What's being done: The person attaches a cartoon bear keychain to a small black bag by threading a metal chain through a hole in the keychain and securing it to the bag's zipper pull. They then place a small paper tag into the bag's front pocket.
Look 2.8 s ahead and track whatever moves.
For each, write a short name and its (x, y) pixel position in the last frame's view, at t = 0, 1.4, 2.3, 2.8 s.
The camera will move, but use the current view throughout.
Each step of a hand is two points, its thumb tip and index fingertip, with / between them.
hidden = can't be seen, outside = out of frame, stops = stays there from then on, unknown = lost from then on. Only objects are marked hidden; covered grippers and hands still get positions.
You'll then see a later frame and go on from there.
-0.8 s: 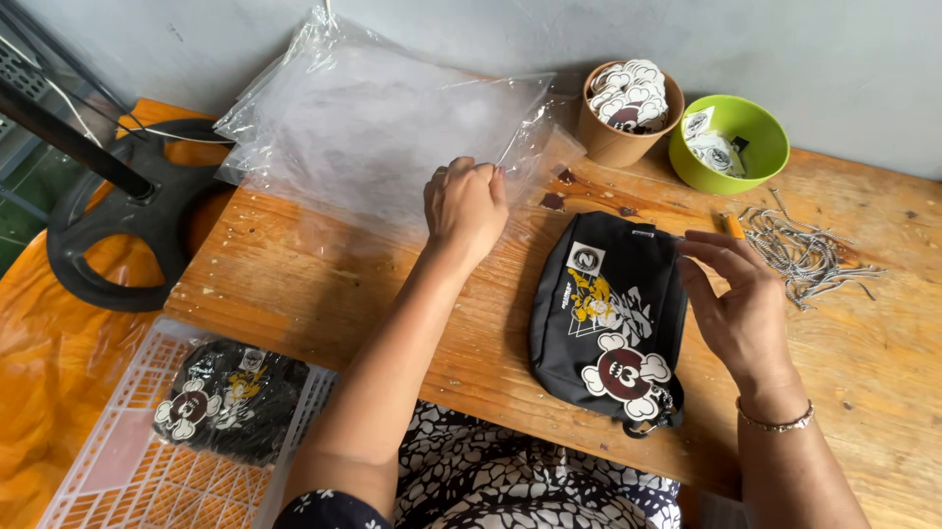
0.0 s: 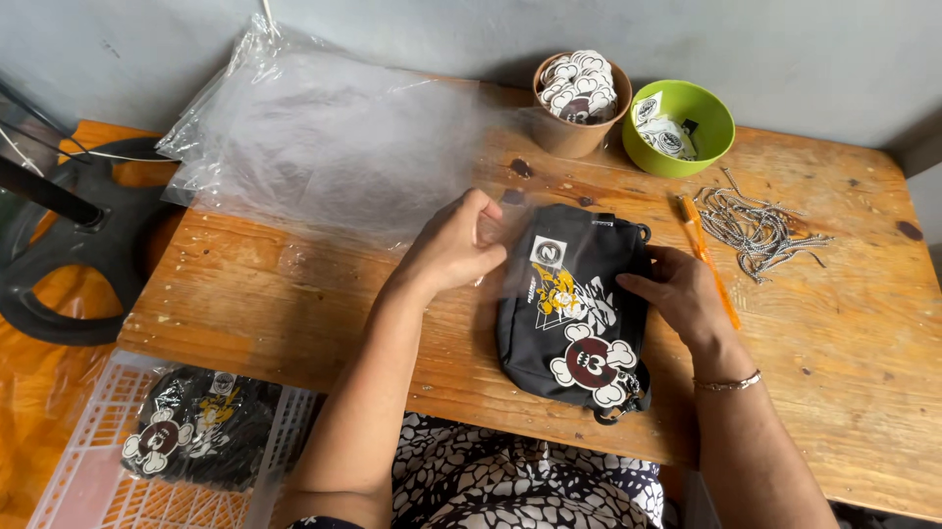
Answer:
clear plastic sleeve: (412, 228) (422, 265) (415, 266) (414, 269)
black printed pouch with skull tag: (575, 306) (611, 305) (632, 304) (632, 304)
small white square logo tag: (548, 253) (548, 253) (598, 253) (596, 258)
left hand: (503, 255)/(496, 221) (573, 227)/(566, 231) (552, 243)/(553, 212) (562, 247)/(572, 231)
right hand: (606, 279)/(628, 252) (643, 273)/(660, 243) (600, 268)/(594, 252) (615, 277)/(591, 263)

